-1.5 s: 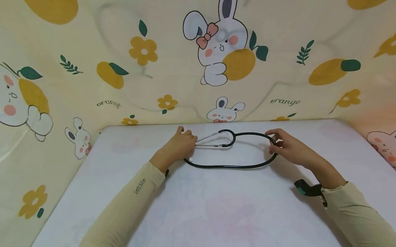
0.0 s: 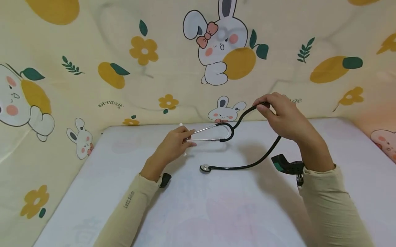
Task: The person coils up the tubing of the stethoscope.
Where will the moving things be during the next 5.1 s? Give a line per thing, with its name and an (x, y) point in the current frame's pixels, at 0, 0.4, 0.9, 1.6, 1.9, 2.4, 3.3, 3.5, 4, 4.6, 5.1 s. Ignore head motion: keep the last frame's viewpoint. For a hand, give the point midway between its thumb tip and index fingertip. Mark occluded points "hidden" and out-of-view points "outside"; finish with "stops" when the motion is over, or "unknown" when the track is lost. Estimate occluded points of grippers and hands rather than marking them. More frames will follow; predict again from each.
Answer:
black stethoscope: (231, 134) (236, 144) (225, 145) (244, 152) (243, 160) (232, 133) (211, 129) (213, 133) (227, 144) (236, 147) (240, 147)
left hand: (198, 138) (205, 139) (209, 139) (219, 150) (224, 155) (213, 133) (194, 125) (202, 132) (214, 141) (218, 147) (220, 146)
right hand: (258, 109) (246, 129) (226, 155) (237, 125) (221, 144) (218, 127) (222, 135) (222, 134) (226, 129) (235, 123) (235, 119)

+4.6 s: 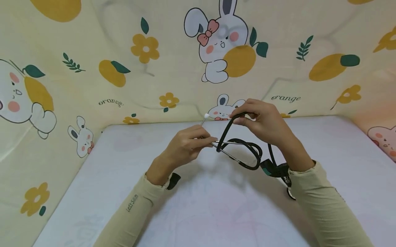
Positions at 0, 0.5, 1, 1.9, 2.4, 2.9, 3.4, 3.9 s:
black stethoscope: (236, 144) (241, 144) (238, 141) (223, 119) (213, 113) (201, 110) (201, 115) (204, 118)
left hand: (219, 143) (221, 143) (221, 140) (209, 127) (200, 121) (191, 113) (192, 115) (195, 119)
right hand: (235, 120) (236, 116) (234, 115) (224, 125) (221, 128) (217, 134) (217, 134) (221, 134)

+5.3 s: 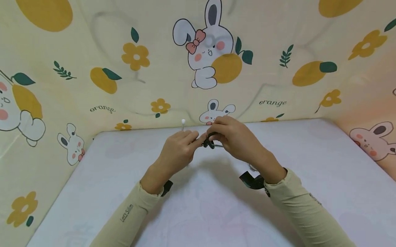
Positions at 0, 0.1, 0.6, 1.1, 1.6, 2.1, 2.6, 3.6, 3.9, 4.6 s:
black stethoscope: (210, 141) (208, 138) (206, 137) (222, 143) (227, 151) (225, 150) (224, 149) (216, 134) (217, 135) (192, 116)
left hand: (207, 137) (206, 135) (205, 133) (210, 140) (215, 151) (213, 145) (211, 144) (207, 135) (209, 138) (187, 119)
right hand: (212, 138) (212, 138) (211, 139) (222, 132) (228, 139) (218, 131) (218, 131) (224, 128) (225, 130) (209, 129)

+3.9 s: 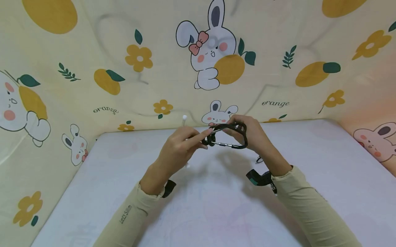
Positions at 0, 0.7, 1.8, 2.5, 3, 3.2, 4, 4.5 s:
black stethoscope: (220, 136) (195, 117) (186, 115) (216, 140) (230, 148) (237, 156) (228, 151) (218, 143)
left hand: (213, 138) (190, 120) (182, 118) (214, 138) (222, 147) (228, 155) (226, 152) (216, 143)
right hand: (227, 131) (212, 130) (203, 142) (220, 128) (228, 132) (231, 138) (222, 133) (222, 124)

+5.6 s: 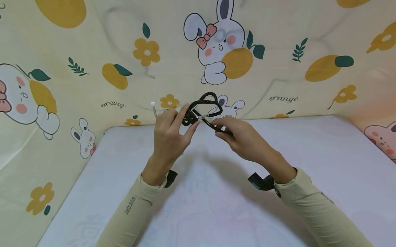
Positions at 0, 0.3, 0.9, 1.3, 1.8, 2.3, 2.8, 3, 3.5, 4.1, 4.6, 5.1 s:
black stethoscope: (199, 114) (208, 122) (210, 126) (214, 130) (217, 128) (218, 120) (216, 121) (215, 122) (214, 122) (216, 121) (214, 118) (217, 121)
left hand: (198, 114) (207, 123) (210, 126) (215, 130) (218, 130) (216, 128) (215, 127) (214, 128) (212, 127) (215, 128) (213, 126) (216, 128)
right hand: (217, 130) (216, 135) (223, 121) (217, 133) (222, 123) (235, 112) (232, 118) (231, 120) (229, 125) (229, 118) (229, 116) (232, 117)

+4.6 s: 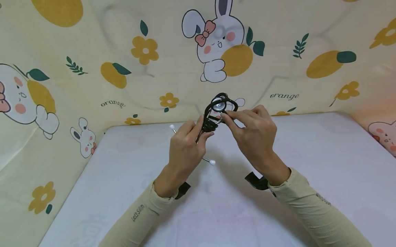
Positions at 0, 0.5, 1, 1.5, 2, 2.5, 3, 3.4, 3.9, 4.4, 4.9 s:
black stethoscope: (213, 117) (217, 120) (219, 121) (220, 125) (213, 126) (217, 128) (213, 135) (213, 139) (213, 142) stops
left hand: (212, 124) (215, 127) (215, 127) (215, 130) (207, 130) (210, 133) (206, 136) (205, 138) stops
right hand: (228, 114) (232, 116) (231, 110) (230, 113) (226, 118) (230, 115) (231, 127) (231, 133) (233, 139) (239, 132) (232, 140)

